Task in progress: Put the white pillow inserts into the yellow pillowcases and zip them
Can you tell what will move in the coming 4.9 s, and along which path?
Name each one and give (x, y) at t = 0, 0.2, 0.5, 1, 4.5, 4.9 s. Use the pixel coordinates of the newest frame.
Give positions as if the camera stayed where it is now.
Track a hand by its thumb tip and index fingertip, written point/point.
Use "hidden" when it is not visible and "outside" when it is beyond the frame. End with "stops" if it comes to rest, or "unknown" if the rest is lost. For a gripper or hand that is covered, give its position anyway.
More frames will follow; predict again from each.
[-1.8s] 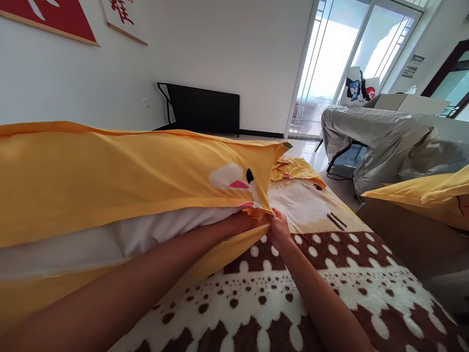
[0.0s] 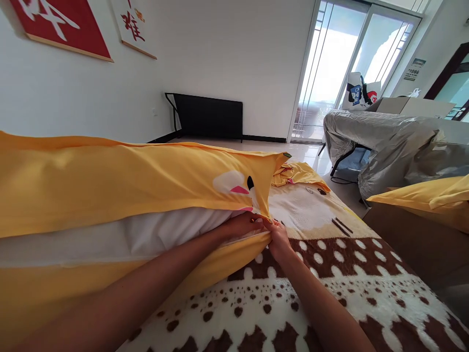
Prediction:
left hand: (264, 224)/(267, 225) (258, 241)/(270, 223) unknown

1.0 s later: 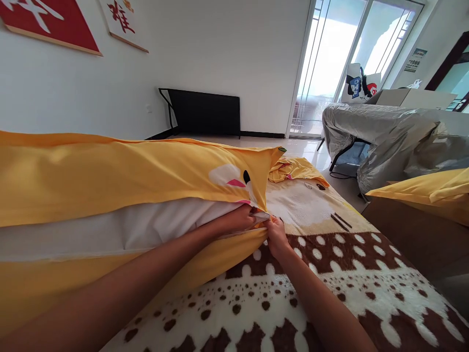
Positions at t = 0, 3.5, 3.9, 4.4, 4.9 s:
yellow cartoon pillowcase: (139, 182) (128, 188) (130, 188) (131, 192) (126, 181)
left hand: (259, 218)/(265, 219) (260, 224)/(268, 220) (261, 226)/(267, 225) (267, 225)/(269, 225) (274, 219)/(271, 221)
right hand: (260, 217)/(258, 218) (257, 217)/(255, 218) (257, 217)/(255, 220) (259, 220)/(260, 220) (259, 227)/(264, 231)

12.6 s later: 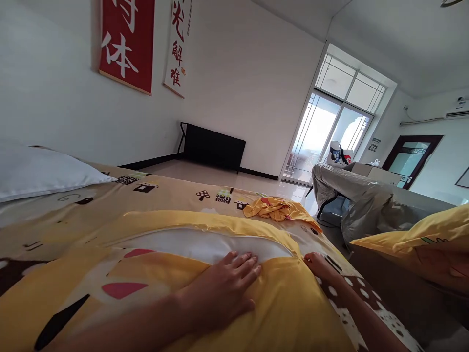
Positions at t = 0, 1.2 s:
yellow cartoon pillowcase: (176, 279) (216, 233)
white pillow insert: (202, 245) (205, 257)
left hand: (256, 304)/(265, 270) (283, 267)/(285, 253)
right hand: (301, 253)/(303, 258) (293, 238)/(286, 231)

